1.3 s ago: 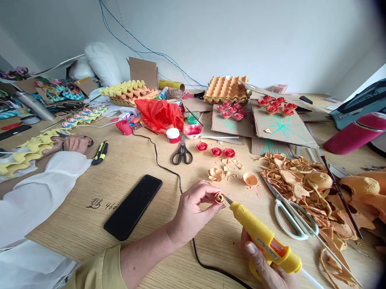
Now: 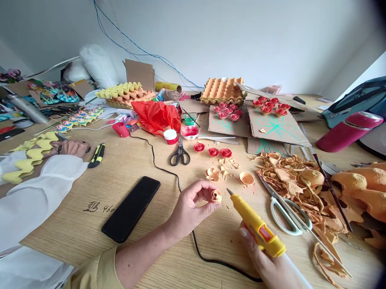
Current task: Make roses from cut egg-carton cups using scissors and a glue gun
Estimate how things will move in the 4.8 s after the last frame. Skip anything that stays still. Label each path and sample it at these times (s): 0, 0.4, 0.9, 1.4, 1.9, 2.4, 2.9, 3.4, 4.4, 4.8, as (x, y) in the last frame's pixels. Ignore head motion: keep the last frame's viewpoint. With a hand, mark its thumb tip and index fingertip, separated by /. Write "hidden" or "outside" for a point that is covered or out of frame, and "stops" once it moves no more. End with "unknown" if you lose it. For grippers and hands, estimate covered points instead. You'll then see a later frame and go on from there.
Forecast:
yellow hot glue gun: (256, 227) (260, 213) (253, 212) (252, 211) (252, 212) (253, 212) (253, 211) (252, 212) (258, 214) (281, 211)
rolled egg-carton rosebud: (216, 196) (231, 218) (232, 222) (232, 223) (231, 225) (232, 224) (232, 226) (232, 224) (231, 218) (228, 214)
left hand: (222, 205)/(218, 194) (235, 225)/(231, 217) (235, 230)/(235, 221) (235, 230)/(235, 225) (235, 230)/(233, 228) (236, 231)/(233, 226) (236, 232)/(233, 228) (236, 231)/(234, 224) (236, 225)/(234, 216) (232, 221)/(230, 214)
right hand: (240, 229)/(244, 237) (242, 219)/(242, 218) (240, 223)/(239, 218) (239, 224)/(238, 217) (238, 225)/(236, 218) (240, 224)/(237, 217) (240, 226)/(236, 214) (240, 225)/(237, 217) (239, 227)/(240, 222) (261, 211)/(262, 212)

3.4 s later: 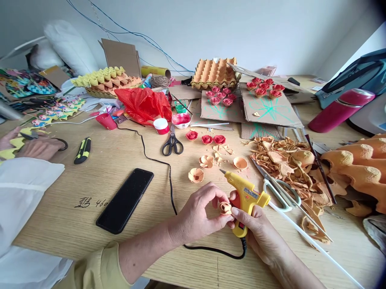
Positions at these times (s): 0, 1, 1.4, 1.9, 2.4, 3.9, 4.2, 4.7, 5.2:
yellow hot glue gun: (245, 194) (250, 197) (273, 191) (250, 193) (258, 193) (248, 194) (246, 194) (247, 193) (251, 192)
rolled egg-carton rosebud: (226, 208) (224, 202) (221, 199) (226, 205) (225, 205) (226, 208) (225, 208) (227, 207) (231, 205)
left hand: (229, 213)/(227, 208) (229, 208)/(227, 200) (225, 205)/(223, 199) (229, 210)/(231, 203) (227, 209)/(230, 204) (232, 215)/(229, 206) (234, 215)/(227, 207) (236, 223)/(228, 202) (213, 192)/(216, 197)
right hand: (233, 208)/(230, 201) (232, 209)/(233, 205) (253, 193)/(254, 194) (233, 206)/(233, 197) (239, 199)/(240, 197) (233, 207)/(231, 199) (233, 206)/(231, 199) (234, 205)/(230, 195) (236, 203)/(236, 196)

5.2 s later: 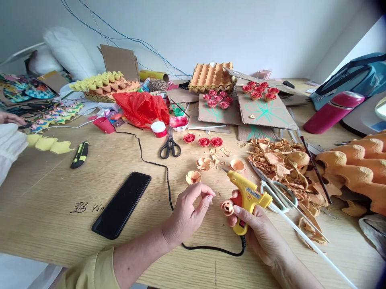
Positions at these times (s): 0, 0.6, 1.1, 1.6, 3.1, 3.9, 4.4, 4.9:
rolled egg-carton rosebud: (227, 207) (227, 207) (224, 209) stops
left hand: (210, 195)/(213, 200) (218, 206)/(220, 198) (231, 218)/(226, 207) (229, 217)/(227, 209) (227, 216)/(226, 215) (226, 215)/(226, 211) stops
right hand: (233, 205)/(232, 198) (232, 204)/(230, 193) (232, 207)/(230, 198) (231, 209)/(230, 200) (229, 211)/(228, 201) (230, 208)/(225, 195) stops

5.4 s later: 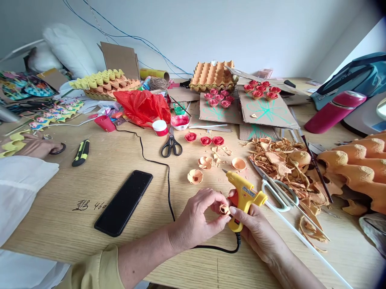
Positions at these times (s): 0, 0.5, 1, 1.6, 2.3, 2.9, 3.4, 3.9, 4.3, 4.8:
rolled egg-carton rosebud: (224, 210) (224, 211) (224, 210) (224, 209) (231, 212) (230, 213) (228, 211) (228, 209) (224, 207) (223, 205)
left hand: (227, 214)/(227, 211) (228, 214)/(227, 214) (227, 214)/(227, 211) (225, 212)/(225, 211) (228, 216)/(230, 211) (235, 223)/(231, 205) (233, 221)/(228, 208) (229, 214)/(234, 205) (227, 214)/(224, 204) (224, 208)/(220, 204)

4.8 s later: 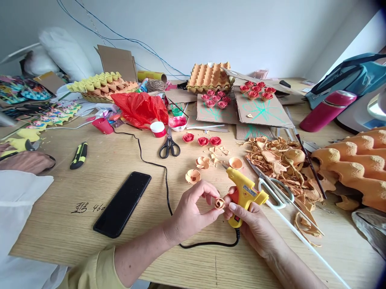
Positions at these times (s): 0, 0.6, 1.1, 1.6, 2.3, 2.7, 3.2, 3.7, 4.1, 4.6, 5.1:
yellow hot glue gun: (245, 190) (241, 192) (251, 190) (271, 189) (285, 196) (286, 190) (282, 191) (309, 197) (360, 232) (331, 225) (288, 194)
rolled egg-carton rosebud: (220, 203) (222, 208) (214, 193) (194, 174) (219, 201) (209, 187) (216, 186) (190, 190) (244, 153) (220, 162) (175, 171)
left hand: (221, 206)/(217, 202) (226, 213)/(225, 207) (214, 197)/(215, 192) (196, 178)/(196, 171) (226, 203)/(222, 198) (216, 183)/(211, 184) (237, 182)/(230, 191) (198, 186)/(199, 192) (268, 164)/(261, 164) (223, 173)/(230, 167) (176, 173)/(179, 172)
right hand: (230, 203)/(229, 194) (229, 209)/(225, 197) (236, 200)/(234, 193) (253, 196)/(249, 190) (268, 198)/(259, 195) (272, 193)/(261, 197) (270, 196)/(260, 199) (285, 196)/(274, 193) (329, 234)/(298, 221) (302, 225)/(283, 217) (272, 198)/(260, 197)

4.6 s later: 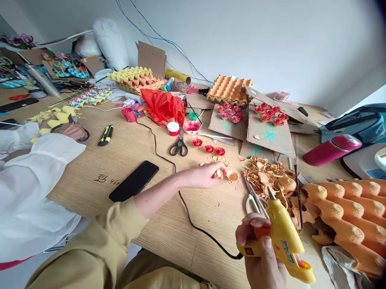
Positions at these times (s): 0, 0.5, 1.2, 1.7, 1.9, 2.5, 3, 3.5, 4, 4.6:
yellow hot glue gun: (283, 239) (264, 212) (270, 219) (276, 236) (276, 238) (250, 223) (258, 226) (268, 244) (292, 279) (267, 244)
rolled egg-carton rosebud: (218, 173) (180, 170) stops
left hand: (218, 182)/(225, 179) (180, 171)/(183, 171) (176, 174)/(180, 168) (219, 191)/(221, 197) (221, 151)/(220, 157) (197, 185)/(198, 171) (227, 184)/(224, 180) (233, 209)/(231, 213) (311, 191)/(308, 189) (250, 151)/(251, 152)
right hand: (264, 234)/(253, 227) (251, 212)/(243, 209) (257, 214)/(249, 210) (254, 228)/(248, 220) (258, 233)/(250, 225) (239, 230)/(231, 222) (245, 231)/(239, 218) (256, 250)/(247, 233) outside/(264, 258) (259, 250)/(249, 233)

